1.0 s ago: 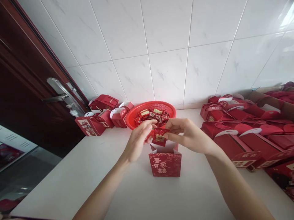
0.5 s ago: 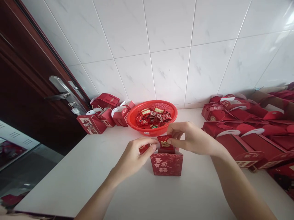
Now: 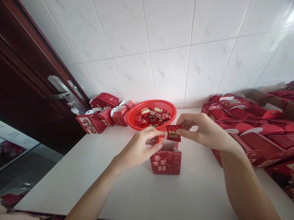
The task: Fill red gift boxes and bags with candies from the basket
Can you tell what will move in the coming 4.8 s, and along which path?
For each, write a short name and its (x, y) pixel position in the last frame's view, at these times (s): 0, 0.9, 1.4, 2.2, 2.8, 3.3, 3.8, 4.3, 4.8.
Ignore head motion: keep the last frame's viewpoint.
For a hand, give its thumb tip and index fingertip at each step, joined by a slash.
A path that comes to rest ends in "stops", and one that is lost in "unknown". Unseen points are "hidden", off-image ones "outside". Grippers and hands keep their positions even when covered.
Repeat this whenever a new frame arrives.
red patterned gift bag: (166, 161) (167, 165) (167, 166) (167, 157) (167, 146) (167, 148) (163, 141) (163, 144) (164, 147)
square red and gold candy packet: (173, 133) (173, 139) (165, 156) hidden hidden hidden hidden hidden hidden
right hand: (177, 130)/(178, 134) (178, 137)/(178, 139) (171, 151)/(170, 154) (166, 140)/(161, 143) (174, 145)/(172, 152) (173, 151)/(171, 156) (172, 140)/(168, 144) (169, 144)/(166, 148) (161, 136)/(165, 144)

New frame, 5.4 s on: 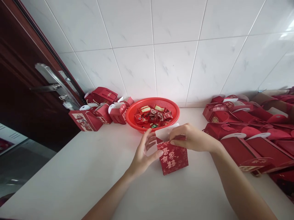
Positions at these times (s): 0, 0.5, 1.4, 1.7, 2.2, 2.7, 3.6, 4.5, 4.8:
red patterned gift bag: (172, 154) (167, 153) (158, 154) (159, 155) (159, 156) (159, 157) stops
left hand: (161, 150)/(153, 129) (157, 142)/(158, 141) (150, 139)/(149, 142) (150, 139)/(147, 144) (150, 140)/(147, 145) (151, 141)/(150, 145) (150, 140)/(149, 146) (146, 141)/(150, 144) (148, 139)/(143, 149)
right hand: (172, 141)/(170, 146) (173, 137)/(169, 121) (161, 138)/(162, 134) (163, 135)/(162, 136) (164, 137)/(160, 135) (169, 137)/(163, 136) (166, 140)/(165, 137) (166, 141)/(167, 143) (167, 141)/(166, 143)

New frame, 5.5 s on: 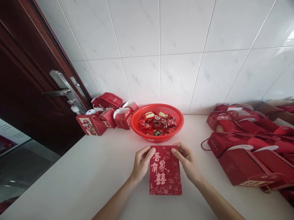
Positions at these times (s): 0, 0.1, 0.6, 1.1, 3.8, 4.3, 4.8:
red patterned gift bag: (165, 170) (165, 169) (167, 168) (179, 155) hidden hidden hidden
red gift box with cord handles: (123, 119) (123, 119) (123, 119) (123, 119) (123, 119) (123, 119) (120, 124)
left hand: (154, 148)/(149, 158) (154, 148)/(149, 158) (154, 150)/(156, 156) (153, 152)/(158, 147) (122, 121)/(124, 121) (121, 112)/(125, 112) (113, 122)/(116, 122)
right hand: (173, 148)/(172, 152) (173, 147)/(171, 151) (172, 146)/(171, 152) (186, 141)/(182, 142) (174, 195)/(174, 202) outside (143, 207)/(146, 210)

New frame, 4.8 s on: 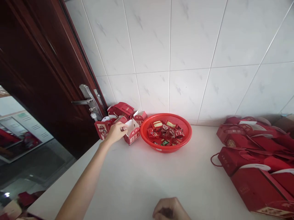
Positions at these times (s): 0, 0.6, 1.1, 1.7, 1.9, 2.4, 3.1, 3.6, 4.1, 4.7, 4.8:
red gift box with cord handles: (131, 132) (173, 168) (173, 169) (172, 172) stops
red candy packet with round emblem: hidden hidden hidden hidden hidden hidden hidden (165, 129) (168, 127) (160, 135) (160, 136)
left hand: (126, 130)/(128, 130) (163, 162)/(173, 161) (157, 160)/(168, 155) (156, 165)/(165, 160) (159, 164)/(166, 160) (156, 132)/(158, 132) (155, 137)/(157, 136) (160, 133)/(156, 133) (166, 128)/(159, 129) (157, 133)/(155, 136) (155, 134)/(156, 137)
right hand: (151, 218)/outside (183, 171)/(185, 171) (190, 161)/(191, 172) (187, 168)/(183, 162) (186, 170)/(183, 163) (190, 171)/(187, 159) (194, 169)/(191, 160) (193, 169)/(191, 159) (192, 168)/(190, 158) stops

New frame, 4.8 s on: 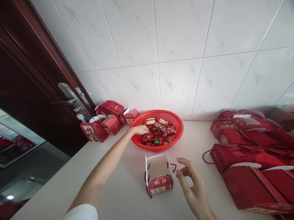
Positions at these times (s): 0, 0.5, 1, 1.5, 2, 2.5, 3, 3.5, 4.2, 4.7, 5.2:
red candy packet with round emblem: (147, 137) (147, 142) (147, 142) (154, 134) (178, 122) (178, 123) (176, 125) (172, 125) stops
dark red and white wrapped candy: hidden hidden hidden hidden hidden (163, 129) (158, 126) (163, 119) hidden hidden hidden
left hand: (146, 134)/(147, 136) (149, 138)/(153, 133) (149, 136)/(152, 130) (156, 137)/(153, 133) (166, 128)/(167, 125) (160, 131)/(161, 129) (157, 128)/(160, 122) (161, 118)/(162, 114) (158, 147)/(162, 142) (156, 137)/(158, 137) (159, 141)/(162, 139)
right hand: (179, 169)/(177, 161) (179, 169)/(177, 162) (178, 167)/(176, 161) (181, 157)/(179, 152) (180, 119)/(181, 121) (181, 116)/(180, 118) (178, 118)/(177, 119) (172, 118)/(172, 119) (174, 118)/(175, 120) stops

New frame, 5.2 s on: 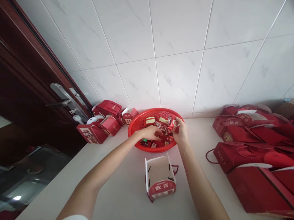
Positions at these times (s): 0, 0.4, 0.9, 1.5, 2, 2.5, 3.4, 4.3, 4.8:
red candy packet with gold print: hidden hidden hidden hidden hidden (150, 128) (160, 123) (163, 123) (163, 123)
left hand: (159, 141)/(162, 138) (161, 146)/(166, 137) (162, 147)/(166, 142) (152, 137)/(156, 130) (154, 143)/(155, 138) (154, 133)/(157, 126) (159, 123)/(160, 115) unknown
right hand: (175, 117)/(176, 119) (175, 119)/(177, 120) (175, 120)/(177, 121) (174, 120)/(177, 123) (174, 120)/(176, 121) (173, 120)/(175, 120) (168, 118)/(170, 119) stops

